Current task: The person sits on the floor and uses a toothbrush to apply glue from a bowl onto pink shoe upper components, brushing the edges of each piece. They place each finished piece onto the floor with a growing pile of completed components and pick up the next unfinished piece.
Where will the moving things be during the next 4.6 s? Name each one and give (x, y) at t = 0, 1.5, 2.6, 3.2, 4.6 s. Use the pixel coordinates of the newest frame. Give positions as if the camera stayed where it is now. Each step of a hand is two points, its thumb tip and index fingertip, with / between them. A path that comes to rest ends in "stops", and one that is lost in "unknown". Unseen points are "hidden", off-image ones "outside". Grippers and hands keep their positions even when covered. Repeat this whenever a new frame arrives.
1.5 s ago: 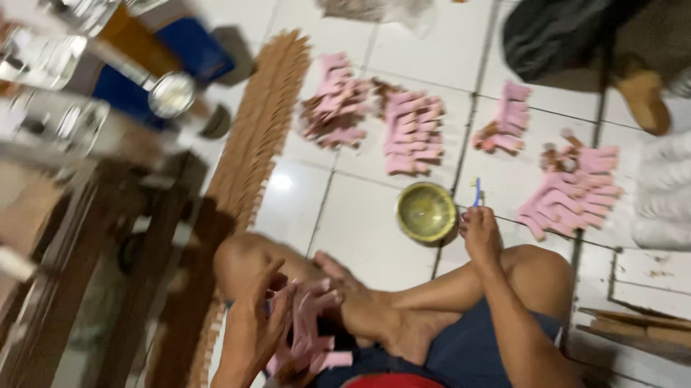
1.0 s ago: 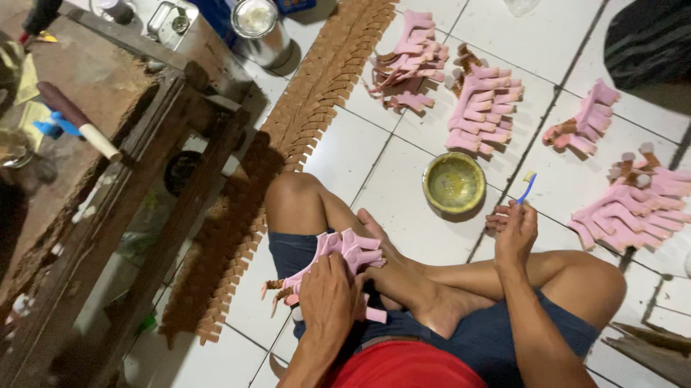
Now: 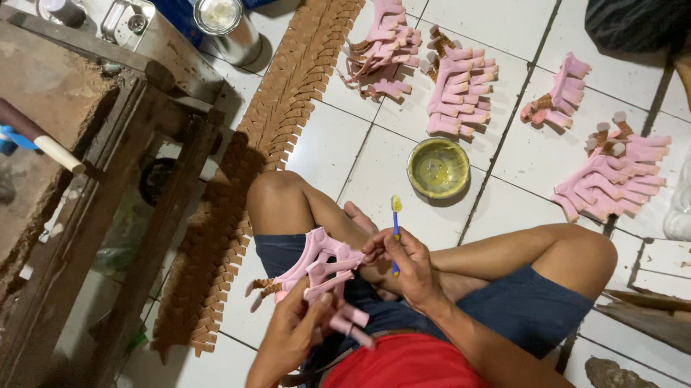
blue toothbrush: (396, 228) (598, 238) (502, 229) (464, 180) (480, 201)
pink shoe upper with braided strap: (324, 291) (497, 204) (429, 215) (350, 229) (429, 245)
left hand: (326, 296)/(337, 276) (391, 193)/(392, 175) (415, 189)/(423, 174) (339, 190)/(352, 182) (436, 212)/(447, 187)
right hand: (391, 238)/(375, 244) (535, 219)/(524, 220) (468, 223)/(460, 215) (473, 192)/(468, 180) (499, 221)/(497, 197)

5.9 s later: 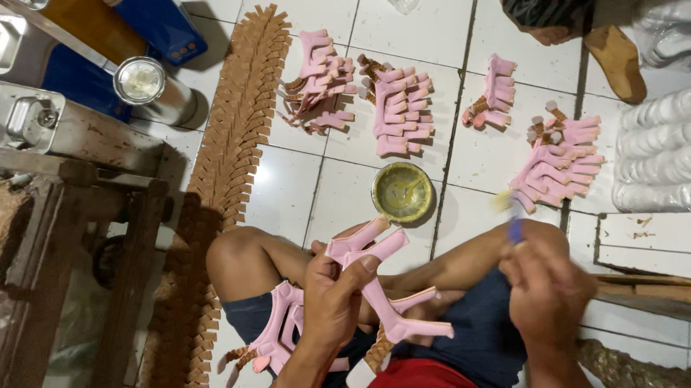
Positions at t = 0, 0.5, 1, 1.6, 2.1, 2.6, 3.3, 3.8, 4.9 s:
blue toothbrush: (514, 226) (424, 243) (447, 225) (454, 263) (417, 196) (429, 203) (425, 249) (457, 213) (447, 255)
pink shoe upper with braided strap: (376, 293) (379, 293) (375, 295) (376, 272) (311, 267) (310, 268) (345, 262) (344, 264) (339, 261)
left hand: (371, 260)/(374, 224) (373, 257)/(375, 227) (370, 261)/(373, 230) (359, 243)/(358, 215) (352, 277)/(306, 228) (342, 271)/(341, 250) (391, 284)/(390, 252) (389, 287)/(390, 253) (385, 276)/(385, 247)
right hand: (515, 245)/(506, 235) (448, 261)/(440, 236) (467, 248)/(457, 228) (422, 272)/(421, 264) (428, 203)/(423, 195) (453, 218)/(446, 207) (451, 264)/(439, 241) (477, 234)/(470, 214) (473, 274)/(460, 255)

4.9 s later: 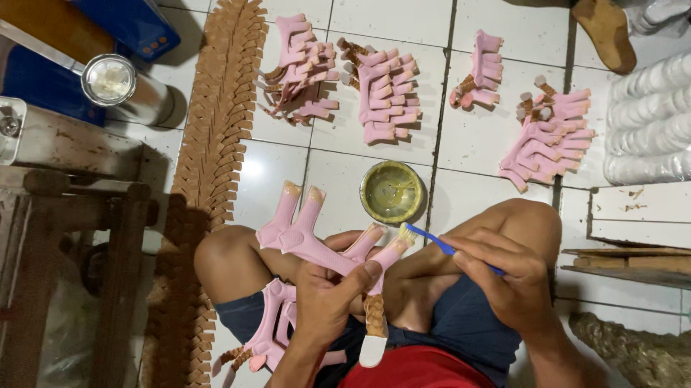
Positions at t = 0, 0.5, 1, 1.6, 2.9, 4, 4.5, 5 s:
blue toothbrush: (436, 241) (434, 249) (428, 232) (443, 225) (535, 174) (510, 169) stops
pink shoe upper with braided strap: (326, 254) (324, 255) (327, 257) (324, 253) (452, 117) (480, 54) (482, 61) (483, 67)
left hand: (374, 267)/(373, 237) (374, 258)/(368, 232) (374, 269)/(376, 242) (362, 264)/(364, 234) (456, 130)/(452, 128) (480, 51)/(479, 48) (481, 60)/(476, 57) (480, 61)/(474, 65)
right hand: (463, 259)/(449, 241) (463, 266)/(451, 248) (459, 253)/(446, 230) (467, 246)/(455, 231) (539, 191)/(541, 184) (519, 182)/(524, 172) stops

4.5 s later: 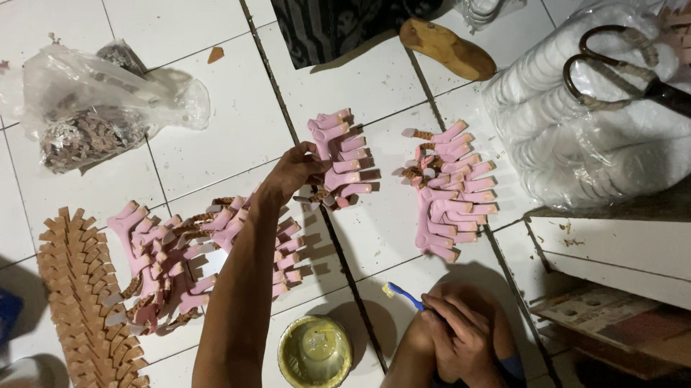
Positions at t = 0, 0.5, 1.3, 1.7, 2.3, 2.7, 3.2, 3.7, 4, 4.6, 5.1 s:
blue toothbrush: (411, 299) (409, 299) (409, 300) (410, 300) (413, 300) (409, 315) (348, 345) (342, 377) (344, 379) outside outside
left hand: (329, 162)/(323, 161) (330, 161)/(326, 170) (335, 170)/(331, 175) (308, 167)/(297, 156) (295, 225)/(286, 203) outside outside outside outside outside outside
right hand: (429, 311)/(429, 297) (427, 310)/(427, 296) (428, 313)/(428, 297) (427, 311)/(427, 295) (431, 312)/(428, 297) (425, 331)/(418, 314) (368, 366)/(363, 345) outside/(356, 378) outside/(357, 381) outside outside

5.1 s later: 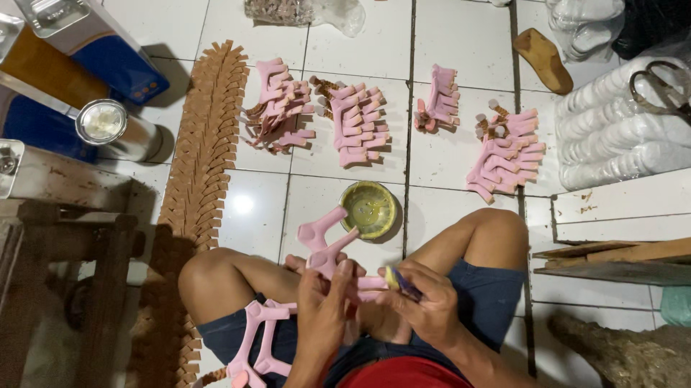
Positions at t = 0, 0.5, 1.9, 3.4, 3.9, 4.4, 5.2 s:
blue toothbrush: (404, 283) (428, 238) (379, 208) (383, 223) (385, 218) (378, 228) (412, 213)
pink shoe upper with braided strap: (329, 259) (356, 246) (295, 273) (354, 279) (351, 278) (350, 274) (349, 270)
left hand: (344, 266)/(346, 259) (341, 245)/(349, 233) (264, 254)/(278, 269) (344, 256)/(346, 228) (337, 238)/(350, 220) (339, 242)/(349, 223) (335, 237)/(347, 218)
right hand: (382, 293)/(383, 276) (402, 253)/(398, 245) (397, 216)/(388, 208) (403, 238)/(396, 217) (410, 236)/(401, 213) (402, 244)/(392, 223) (397, 233)/(387, 218)

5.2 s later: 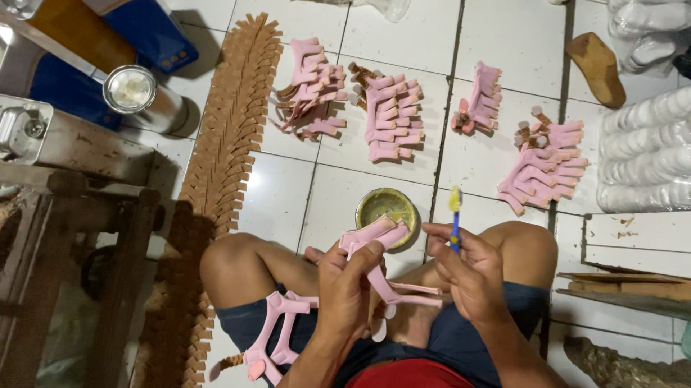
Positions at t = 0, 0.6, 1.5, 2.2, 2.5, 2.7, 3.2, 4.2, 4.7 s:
blue toothbrush: (455, 226) (438, 253) (453, 259) (401, 223) (480, 212) (541, 196) (427, 227) (431, 238) (455, 252)
pink shoe upper with braided strap: (376, 274) (364, 250) (373, 250) (300, 283) (320, 285) (361, 288) (378, 292) (378, 286) (379, 287)
left hand: (377, 246)/(387, 226) (340, 219)/(351, 194) (357, 225)/(364, 204) (284, 268)/(284, 237) (316, 266)/(320, 235) (361, 265)/(367, 232) (379, 266)/(387, 230) (376, 255)/(374, 224) (377, 257)/(376, 223)
right hand: (437, 246)/(426, 228) (419, 265)/(418, 267) (421, 259)/(419, 247) (413, 232)/(407, 223) (498, 225)/(495, 217) (548, 232)/(539, 222) (453, 250)/(447, 226) (455, 257)/(450, 234) (470, 261)/(460, 239)

